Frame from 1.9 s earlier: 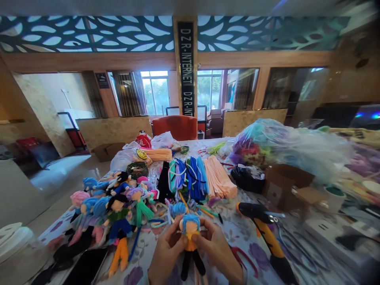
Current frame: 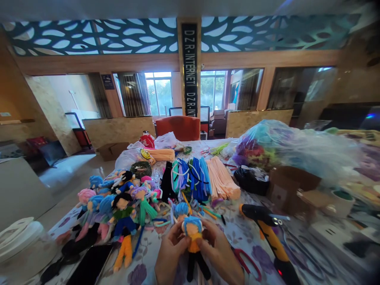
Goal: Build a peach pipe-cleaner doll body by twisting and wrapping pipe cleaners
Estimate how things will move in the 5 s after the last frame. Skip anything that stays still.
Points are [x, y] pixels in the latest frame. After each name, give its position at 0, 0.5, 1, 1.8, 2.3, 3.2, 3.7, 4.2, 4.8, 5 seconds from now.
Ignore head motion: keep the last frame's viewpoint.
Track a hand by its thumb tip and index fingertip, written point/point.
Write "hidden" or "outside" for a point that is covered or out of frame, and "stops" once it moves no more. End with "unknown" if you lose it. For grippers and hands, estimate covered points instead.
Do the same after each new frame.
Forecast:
blue-haired doll with yellow top and black legs: [194, 241] [183, 233] [146, 212] [148, 212] [147, 212] stops
blue-haired unclothed peach doll: [181, 214] [181, 214] [181, 214] [181, 214] [181, 214] [181, 214] [181, 221] [170, 212] [161, 200] [163, 198]
left hand: [192, 237]/[190, 222] [179, 225]/[178, 214] [144, 208]/[141, 197] [143, 210]/[144, 198] [140, 209]/[141, 198] [177, 219]/[178, 215] [189, 215]/[184, 204] [168, 204]/[175, 189] [160, 193]/[167, 182] [158, 193]/[166, 180]
right hand: [196, 238]/[191, 221] [197, 236]/[195, 218] [200, 234]/[196, 222] [201, 235]/[198, 222] [201, 235]/[197, 224] [203, 230]/[200, 224] [206, 231]/[200, 226] stops

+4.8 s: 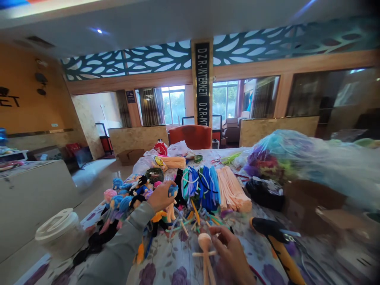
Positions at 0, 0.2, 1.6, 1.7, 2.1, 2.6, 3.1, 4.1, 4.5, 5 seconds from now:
bald peach pipe-cleaner doll body: [205, 254] [205, 253] [206, 253] [206, 253] [211, 242] [205, 244] [195, 238] stops
left hand: [171, 196]/[177, 187] [169, 197]/[177, 185] [178, 201]/[180, 192] [183, 210]/[187, 204] [199, 237]/[200, 242] [209, 253]/[209, 256] [200, 243]/[202, 246] [196, 240]/[194, 248] [199, 243]/[204, 247] [198, 242]/[201, 247]
right hand: [213, 237]/[208, 233] [214, 237]/[208, 233] [208, 241]/[205, 229] [205, 243]/[202, 230] [211, 231]/[211, 222] [208, 234]/[208, 221] [198, 249]/[199, 257] [199, 250]/[200, 259] [197, 251]/[197, 261] [198, 248]/[201, 253]

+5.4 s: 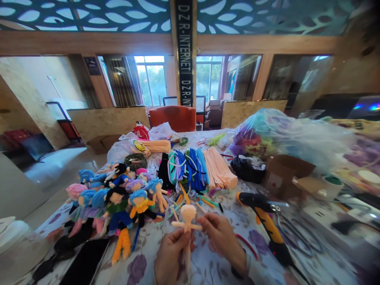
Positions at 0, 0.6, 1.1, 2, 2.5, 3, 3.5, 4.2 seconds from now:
bald peach pipe-cleaner doll body: [187, 226] [179, 221] [180, 222] [183, 225] [191, 246] [180, 222] [190, 226] [195, 229]
single peach pipe cleaner: [202, 209] [203, 212] [200, 222] [204, 223] [220, 243] [220, 245] [219, 243] [220, 246]
left hand: [191, 230]/[192, 235] [182, 224]/[184, 229] [180, 225]/[184, 231] [187, 226]/[187, 227] [181, 244]/[192, 242] [183, 223]/[184, 230] [188, 229]/[188, 224] [191, 238]/[191, 238]
right hand: [201, 217]/[200, 226] [209, 214]/[208, 219] [203, 221]/[197, 219] [201, 219]/[203, 227] [208, 212]/[211, 218] [205, 214]/[208, 220] [209, 210]/[202, 211] [205, 214]/[199, 218]

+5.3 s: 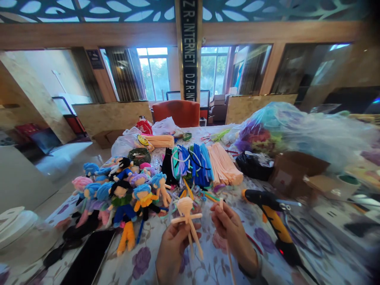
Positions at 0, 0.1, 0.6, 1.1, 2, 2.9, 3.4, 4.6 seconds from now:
bald peach pipe-cleaner doll body: [188, 219] [187, 219] [188, 221] [199, 213] [187, 219] [191, 222] stops
single peach pipe cleaner: [227, 242] [226, 243] [205, 232] [217, 231] [202, 235] [202, 221] [204, 220] hidden
left hand: [191, 223]/[191, 221] [191, 223]/[191, 222] [194, 226]/[191, 220] [190, 223]/[195, 223] [192, 225]/[195, 220] [195, 225]/[198, 221] [198, 228]/[202, 222] [196, 224]/[200, 227]
right hand: [215, 206]/[212, 212] [209, 213]/[212, 220] [193, 236]/[190, 229] [198, 222]/[198, 233] [196, 235]/[187, 218] [201, 226]/[196, 228] [202, 224]/[200, 229] [202, 225]/[201, 231]

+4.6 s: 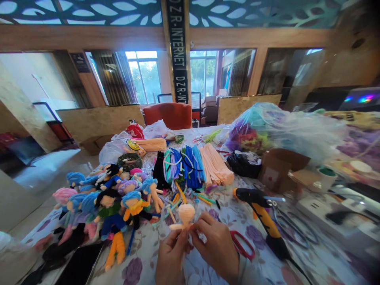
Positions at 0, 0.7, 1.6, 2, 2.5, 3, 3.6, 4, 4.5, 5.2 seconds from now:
bald peach pipe-cleaner doll body: [185, 227] [185, 227] [179, 225] [182, 227] [184, 228] [184, 228] [183, 229] [194, 275] outside [209, 277]
left hand: [188, 229]/[192, 232] [188, 228]/[187, 231] [181, 228]/[180, 233] [187, 230]/[186, 229] [187, 230]/[187, 229] [187, 230]/[186, 229] [183, 230]/[184, 234] [196, 279]/outside outside [198, 279]/outside
right hand: [194, 229]/[193, 236] [193, 230]/[192, 236] [188, 230]/[192, 233] [187, 229]/[188, 236] [190, 230]/[192, 234] [190, 230]/[193, 235] [187, 232]/[191, 237] [197, 271]/[203, 276] outside [203, 257]/[209, 262]

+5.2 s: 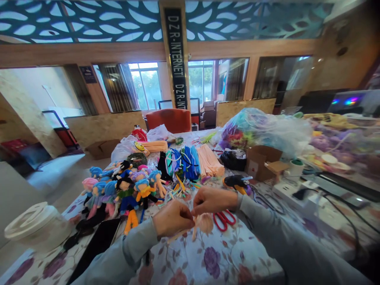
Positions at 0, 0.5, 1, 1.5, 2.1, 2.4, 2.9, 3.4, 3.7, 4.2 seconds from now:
bald peach pipe-cleaner doll body: [197, 222] [185, 220] [187, 213] [190, 216] [195, 218] [195, 217] [196, 220] [198, 225] [195, 222] [192, 225]
single peach pipe cleaner: hidden [234, 189] [246, 228] [246, 241] [233, 249] [225, 253] [224, 251] [227, 252] [237, 252] [254, 251]
left hand: [190, 224]/[191, 228] [192, 211]/[190, 213] [188, 213]/[187, 217] [192, 218]/[193, 220] [198, 220]/[195, 223] [196, 218]/[196, 222] [196, 221]/[196, 223] [201, 225]/[204, 232] [197, 222]/[197, 225] [198, 225]/[197, 224]
right hand: [193, 211]/[198, 216] [190, 207]/[190, 212] [202, 220]/[201, 226] [196, 219]/[196, 223] [198, 220]/[199, 222] [197, 219]/[200, 223] [199, 221]/[201, 223] [200, 227]/[198, 231] [196, 226]/[196, 225] [200, 225]/[196, 229]

